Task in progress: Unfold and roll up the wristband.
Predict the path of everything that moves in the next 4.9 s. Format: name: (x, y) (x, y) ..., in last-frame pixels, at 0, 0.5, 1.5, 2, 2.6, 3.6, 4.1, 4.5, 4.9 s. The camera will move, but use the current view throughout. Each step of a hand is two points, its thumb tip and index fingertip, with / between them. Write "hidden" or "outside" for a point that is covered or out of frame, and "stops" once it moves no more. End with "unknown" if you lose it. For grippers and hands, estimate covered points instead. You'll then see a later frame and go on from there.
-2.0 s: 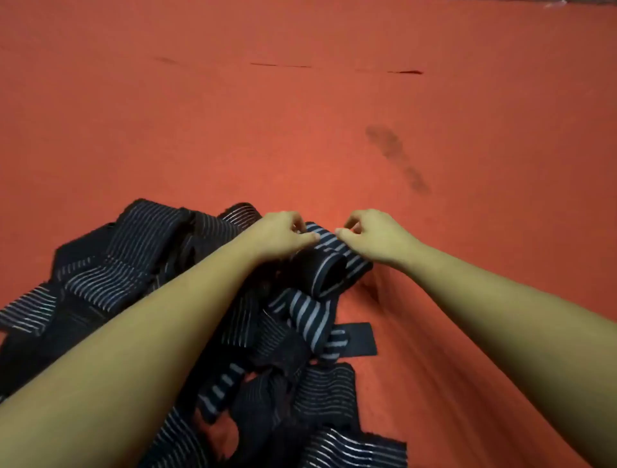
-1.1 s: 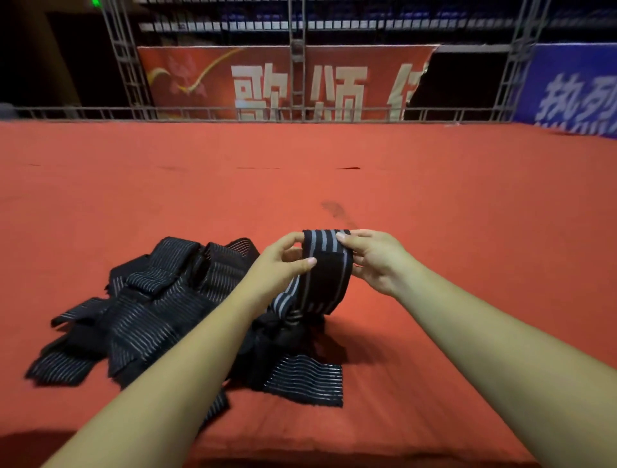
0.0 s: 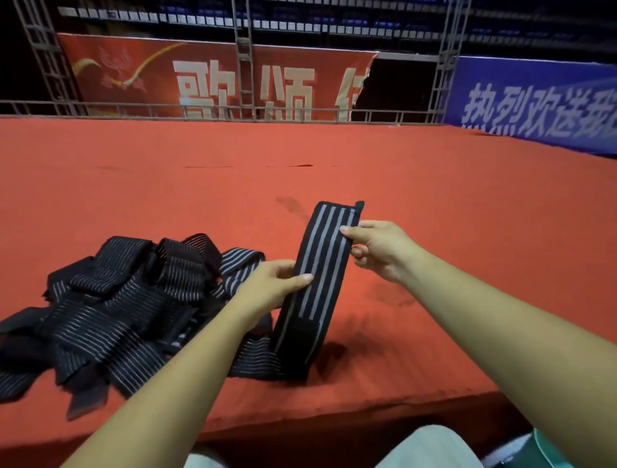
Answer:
black wristband with wide grey stripes: (316, 285) (329, 271) (330, 285) (344, 257) (351, 295) (354, 311) (360, 333) (356, 340) (356, 338)
black wristband with thin stripes: (253, 357) (253, 357) (253, 357) (253, 357) (253, 357) (253, 357) (253, 357) (253, 357) (269, 359)
left hand: (312, 273)/(315, 269) (325, 247)/(326, 255) (332, 272)/(335, 261) (337, 282)/(341, 268) (344, 323)/(333, 299) (359, 335)/(357, 330) (354, 377)/(340, 357) (315, 343)/(314, 338) (271, 358)/(262, 344)
right hand: (340, 228)/(341, 229) (338, 245)/(333, 242) (354, 239)/(348, 239) (359, 201)/(363, 202) (352, 226)/(355, 228) (367, 333)/(371, 317) (370, 343)/(375, 326) (356, 332)/(358, 314) (282, 351)/(295, 333)

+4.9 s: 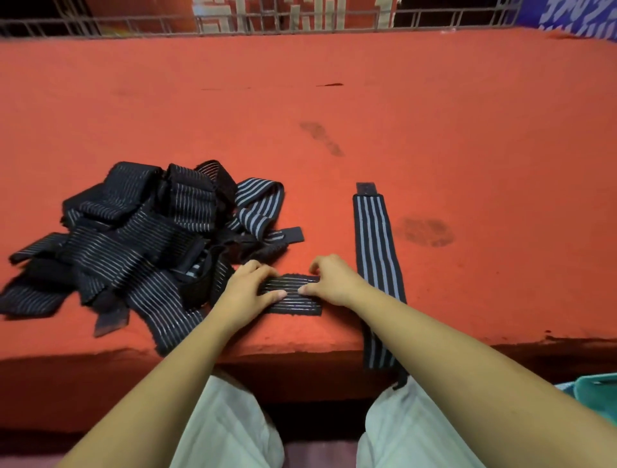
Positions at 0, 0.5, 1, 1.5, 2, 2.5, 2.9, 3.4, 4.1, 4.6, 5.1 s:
black wristband with thin stripes: (284, 294) (300, 248) (315, 220) (330, 231) (332, 243) (330, 260) (329, 265) (330, 271) stops
black wristband with wide grey stripes: (258, 206) (258, 206) (258, 206) (258, 206) (258, 206) (258, 206) (258, 206) (258, 206) (258, 210) (257, 209) (296, 222)
black wristband with thin stripes: hidden hidden hidden hidden (252, 239) (252, 239) (252, 239) (252, 239) (247, 254) (249, 258) (265, 268)
left hand: (286, 294)/(277, 280) (312, 277)/(309, 227) (281, 255)/(280, 261) (310, 261)/(315, 258) (311, 287)/(308, 273) (321, 291)/(317, 270) (323, 294)/(324, 277) (290, 277)/(287, 259) (269, 272)/(259, 263) (262, 269)/(260, 259) (275, 236)/(256, 198)
right hand: (298, 288)/(313, 270) (323, 219)/(327, 208) (373, 166)/(374, 163) (396, 148)/(400, 148) (361, 157)/(362, 157) (340, 189)/(346, 185) (327, 224)/(326, 208) (323, 246)/(326, 235) (285, 240)/(294, 238) (289, 220)/(292, 226) (313, 196)/(316, 200)

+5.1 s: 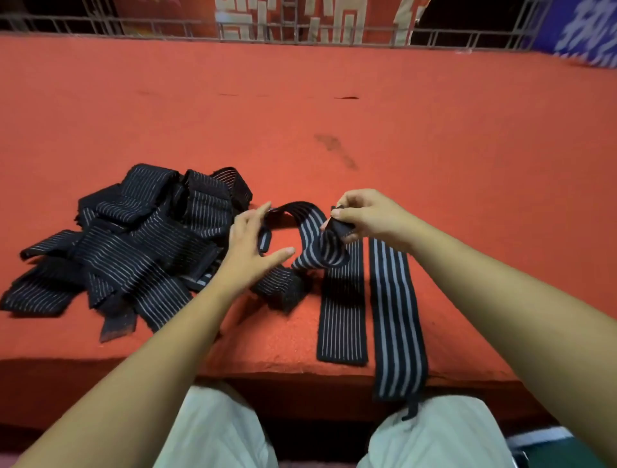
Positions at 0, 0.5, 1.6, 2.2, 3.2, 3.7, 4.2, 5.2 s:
black wristband with wide grey stripes: (313, 236) (325, 242) (327, 185) (315, 190) (391, 221) (418, 251) (403, 259) (393, 283)
left hand: (291, 250)/(274, 210) (330, 239)/(316, 249) (324, 168)/(319, 160) (321, 154)/(335, 145) (347, 297)/(356, 302) (394, 349)/(373, 359) (408, 341)/(389, 315) (398, 307)/(398, 276)
right hand: (333, 213)/(337, 217) (381, 183)/(379, 185) (357, 118)/(364, 121) (341, 132)/(347, 138) (444, 135)/(442, 139) (451, 154)/(451, 159) (422, 179)/(416, 178) (384, 208)/(394, 209)

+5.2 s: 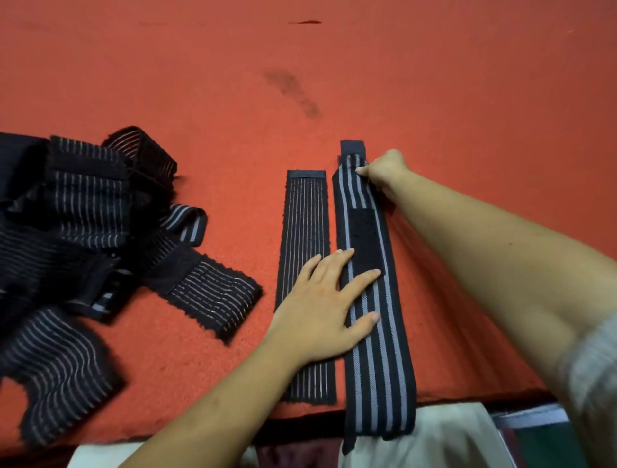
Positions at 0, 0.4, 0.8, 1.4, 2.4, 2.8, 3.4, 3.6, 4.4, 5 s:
black wristband with wide grey stripes: (391, 338) (391, 338) (398, 406) (416, 426) outside outside outside outside (453, 448) (460, 458)
black wristband with wide grey stripes: (368, 275) (369, 260) (386, 306) (397, 306) (407, 339) (422, 333) (427, 310) (432, 308) (414, 308) (409, 339)
left hand: (376, 312)/(375, 266) (367, 295)/(359, 259) (342, 230)/(369, 242) (367, 234)/(375, 245) (396, 229)/(401, 251) (399, 257)/(441, 230) (435, 289)/(420, 239) (408, 251)/(415, 241) (397, 256)/(397, 207) (430, 240)/(419, 225)
right hand: (355, 168)/(368, 170) (370, 141)/(374, 138) (399, 268)/(406, 242) (430, 255)/(418, 251) (419, 272)/(415, 276) (463, 271)/(454, 237) (457, 258)/(457, 214) (467, 239)/(469, 194) (451, 243)/(456, 191) (437, 254)/(455, 224)

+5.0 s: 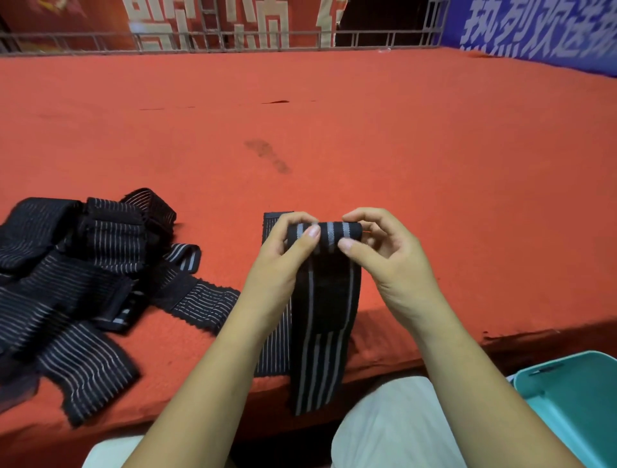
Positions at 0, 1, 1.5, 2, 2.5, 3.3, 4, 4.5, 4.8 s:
black wristband with wide grey stripes: (325, 309) (326, 295) (326, 284) (320, 266) (321, 254) (324, 266) (345, 242) (378, 217) (387, 214)
black wristband with wide grey stripes: (326, 290) (326, 280) (326, 274) (321, 256) (322, 247) (324, 261) (345, 242) (378, 217) (387, 214)
left hand: (323, 229)/(325, 227) (316, 222)/(321, 231) (325, 252)/(315, 223) (318, 231)/(313, 216) (312, 222)/(323, 219) (314, 232)/(325, 237) (342, 267)/(334, 227) (382, 233)/(369, 205) (393, 223)/(382, 201)
right hand: (337, 242)/(342, 224) (330, 253)/(332, 223) (336, 221)/(323, 231) (328, 245)/(334, 204) (328, 262)/(332, 223) (332, 274)/(336, 228) (356, 247)/(357, 216) (390, 234)/(388, 198) (397, 228)/(395, 197)

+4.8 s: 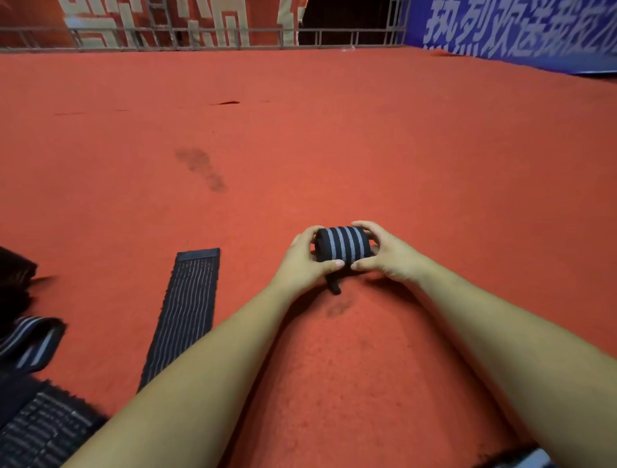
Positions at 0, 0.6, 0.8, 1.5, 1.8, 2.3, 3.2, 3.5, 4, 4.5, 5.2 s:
black wristband with thin stripes: (34, 420) (34, 420) (34, 420) (17, 411) (25, 380) (73, 379) (147, 396) (100, 466) (89, 414) (70, 422) (149, 342)
left hand: (346, 266)/(332, 234) (234, 249)/(227, 242) (104, 295)/(102, 295) outside/(13, 370) outside/(3, 347) (1, 361)/outside (3, 352)/(13, 358) (81, 416)/(117, 358) (22, 408)/outside (35, 454)/(57, 389) outside
right hand: (354, 269)/(349, 227) (323, 237)/(324, 213) (225, 276)/(230, 255) (6, 434)/(30, 422) (52, 406)/(77, 383) (117, 390)/(109, 382) (176, 388)/(170, 358) (100, 411)/(80, 414) (155, 378)/(154, 365) (183, 300)/(190, 295) (215, 210)/(206, 206)

